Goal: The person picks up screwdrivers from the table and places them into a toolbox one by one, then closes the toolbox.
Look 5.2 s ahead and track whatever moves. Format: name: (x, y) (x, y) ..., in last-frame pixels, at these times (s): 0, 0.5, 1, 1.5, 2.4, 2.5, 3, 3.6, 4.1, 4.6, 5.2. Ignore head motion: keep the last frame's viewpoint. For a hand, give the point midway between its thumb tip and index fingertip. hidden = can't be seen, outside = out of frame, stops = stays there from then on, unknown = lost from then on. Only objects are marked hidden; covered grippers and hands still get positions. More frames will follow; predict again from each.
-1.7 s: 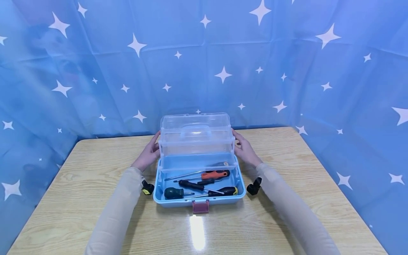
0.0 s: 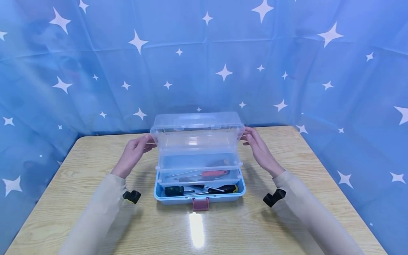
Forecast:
blue toolbox with clear lid: (198, 160) (199, 168) (200, 169) (200, 168) (206, 158) (206, 158) (206, 158) (207, 153) (207, 153) (207, 152) (208, 149)
left hand: (157, 137) (159, 144) (162, 154) (164, 166) (174, 159) (175, 158) (177, 155) (182, 152) (183, 150) (184, 150) (186, 146)
right hand: (249, 132) (248, 137) (246, 149) (246, 160) (252, 166) (248, 174) (222, 188) (221, 188) (218, 179) (218, 172) (219, 168)

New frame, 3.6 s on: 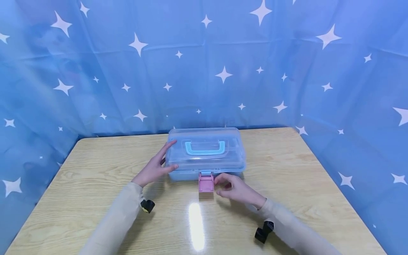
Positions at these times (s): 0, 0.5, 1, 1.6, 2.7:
right hand: (220, 189) (217, 180) (217, 174) (218, 169) unknown

